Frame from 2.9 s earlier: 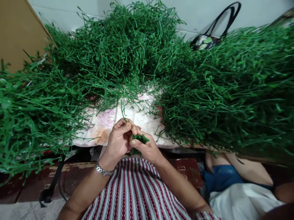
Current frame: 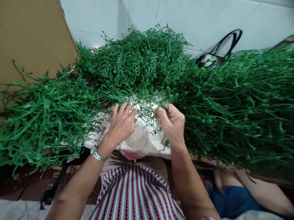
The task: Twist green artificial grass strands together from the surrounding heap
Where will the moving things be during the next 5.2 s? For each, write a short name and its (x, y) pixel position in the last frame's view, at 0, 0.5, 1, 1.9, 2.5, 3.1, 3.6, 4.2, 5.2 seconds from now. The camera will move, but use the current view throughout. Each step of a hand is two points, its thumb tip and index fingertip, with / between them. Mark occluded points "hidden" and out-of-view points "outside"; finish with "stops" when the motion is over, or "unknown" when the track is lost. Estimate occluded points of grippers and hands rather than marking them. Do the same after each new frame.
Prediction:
branching green artificial grass sprig: (152, 112) (186, 136) (157, 141) (144, 146) (140, 149) (137, 150) (136, 153) (122, 147) (133, 150)
left hand: (134, 118)/(137, 108) (132, 120)/(134, 116) (135, 158)/(139, 151) (140, 146)/(143, 148) (137, 149)/(141, 146) (136, 151)/(137, 156) (136, 154)/(133, 163) (122, 160)/(124, 168) (135, 151)/(133, 156)
right hand: (160, 107)/(160, 113) (200, 139)/(202, 138) (162, 143)/(162, 140) (148, 147)/(145, 142) (145, 149)/(142, 151) (143, 150)/(140, 150) (142, 154)/(141, 155) (162, 171)/(159, 176) (136, 154)/(139, 155)

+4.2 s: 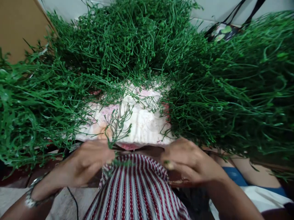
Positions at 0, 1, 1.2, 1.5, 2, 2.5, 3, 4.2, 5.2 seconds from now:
branching green artificial grass sprig: (115, 142) (128, 144) (125, 148) (125, 158) (128, 154) (124, 150) (129, 146) (131, 142) (139, 144)
small bunch of green grass tips: hidden hidden hidden hidden hidden hidden hidden (153, 129) (165, 140)
left hand: (114, 157)/(116, 166) (130, 145)/(128, 151) (124, 160)/(123, 173) (122, 173)/(121, 186) (126, 166)/(125, 178) (128, 135)/(124, 142) (132, 129)/(131, 134) (129, 122)/(127, 129) (148, 135)/(150, 132)
right hand: (160, 169)/(157, 172) (131, 149)/(135, 149) (134, 166)/(140, 167) (138, 178)/(146, 181) (137, 172)/(146, 174) (143, 140)/(142, 140) (128, 139)/(131, 133) (147, 129)/(145, 133) (151, 142)/(157, 147)

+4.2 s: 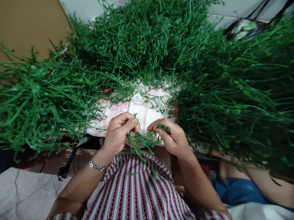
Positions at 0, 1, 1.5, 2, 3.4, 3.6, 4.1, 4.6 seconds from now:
branching green artificial grass sprig: (139, 139) (147, 141) (142, 140) (134, 145) (130, 165) (130, 172) (130, 169) (134, 136)
small bunch of green grass tips: (162, 128) (173, 140) (162, 139) (149, 175) (149, 164) (149, 168) (151, 160) (180, 126)
left hand: (138, 120)/(135, 126) (157, 134)/(159, 131) (148, 142)/(149, 145) (130, 169)/(128, 172) (141, 169)/(130, 175) (139, 179)/(133, 186) (134, 167)/(133, 176) (135, 119)/(135, 123)
right hand: (155, 127)/(153, 131) (159, 141)/(165, 146) (152, 141)/(153, 143) (156, 170)/(158, 177) (146, 172)/(152, 173) (144, 182)/(152, 177) (149, 172)/(151, 175) (173, 123)/(167, 125)

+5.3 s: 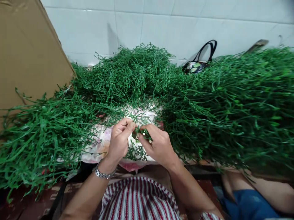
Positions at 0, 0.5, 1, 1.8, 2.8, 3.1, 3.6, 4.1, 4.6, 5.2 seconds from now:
branching green artificial grass sprig: (135, 137) (134, 143) (134, 147) (133, 162) (129, 151) (131, 145) (128, 150) (119, 154) (118, 150) (123, 148)
small bunch of green grass tips: (146, 134) (151, 145) (146, 143) (145, 155) (147, 145) (141, 144) (137, 165) (166, 147) (149, 146) (134, 148)
left hand: (136, 123)/(134, 127) (132, 136)/(131, 137) (132, 141)/(132, 141) (136, 153)/(136, 158) (134, 137)/(130, 141) (134, 134)/(132, 138) (128, 131)/(125, 134) (124, 129)/(120, 132) (123, 133)/(122, 135) (128, 124)/(126, 129)
right hand: (139, 134)/(139, 132) (143, 143)/(141, 138) (139, 142)/(135, 139) (142, 155)/(141, 156) (143, 145)/(141, 146) (129, 150)/(134, 141) (129, 163)/(131, 170) (157, 146)/(157, 148) (146, 145)/(144, 144) (125, 152)/(126, 144)

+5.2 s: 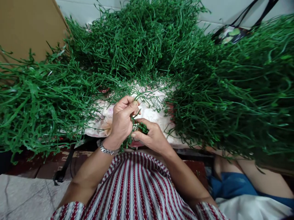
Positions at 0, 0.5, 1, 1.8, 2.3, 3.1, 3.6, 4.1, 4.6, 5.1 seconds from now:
branching green artificial grass sprig: (130, 127) (132, 128) (130, 129) (128, 131) (132, 134) (137, 131) (139, 131) (138, 132) (136, 132) (136, 136)
small bunch of green grass tips: (142, 128) (148, 127) (146, 128) (179, 138) hidden hidden hidden hidden hidden hidden
left hand: (139, 101)/(136, 106) (136, 118)/(136, 115) (131, 122)/(129, 123) (129, 122)/(126, 123) (133, 125)/(129, 127) (140, 122)/(136, 124) (139, 129)/(138, 129) (137, 132)/(135, 133) (135, 131)/(133, 135) (134, 135)/(132, 141)
right hand: (132, 131)/(133, 123) (137, 127)/(140, 130) (137, 129)/(137, 131) (167, 131)/(162, 130) unknown

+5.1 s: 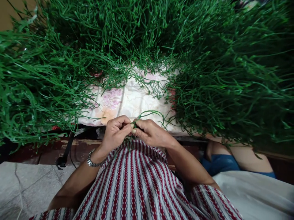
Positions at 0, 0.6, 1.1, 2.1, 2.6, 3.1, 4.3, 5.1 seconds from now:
branching green artificial grass sprig: (135, 125) (136, 143) (136, 132) (135, 124) (133, 146) (102, 151) (124, 118) (127, 118)
small bunch of green grass tips: hidden hidden hidden hidden hidden (156, 134) (139, 134) (145, 137)
left hand: (133, 124)/(131, 129) (132, 139)/(129, 146) (134, 135)/(131, 141) (135, 125)/(133, 129) (133, 136)/(129, 141) (106, 124)/(101, 131) (130, 115)/(129, 120) (136, 118)/(133, 124)
right hand: (132, 130)/(137, 133) (137, 147)/(141, 151) (140, 133)/(136, 137) (128, 133)/(132, 135) (134, 150)/(135, 152) (152, 140)/(150, 147) (134, 137)/(135, 141) (142, 141)/(143, 143)

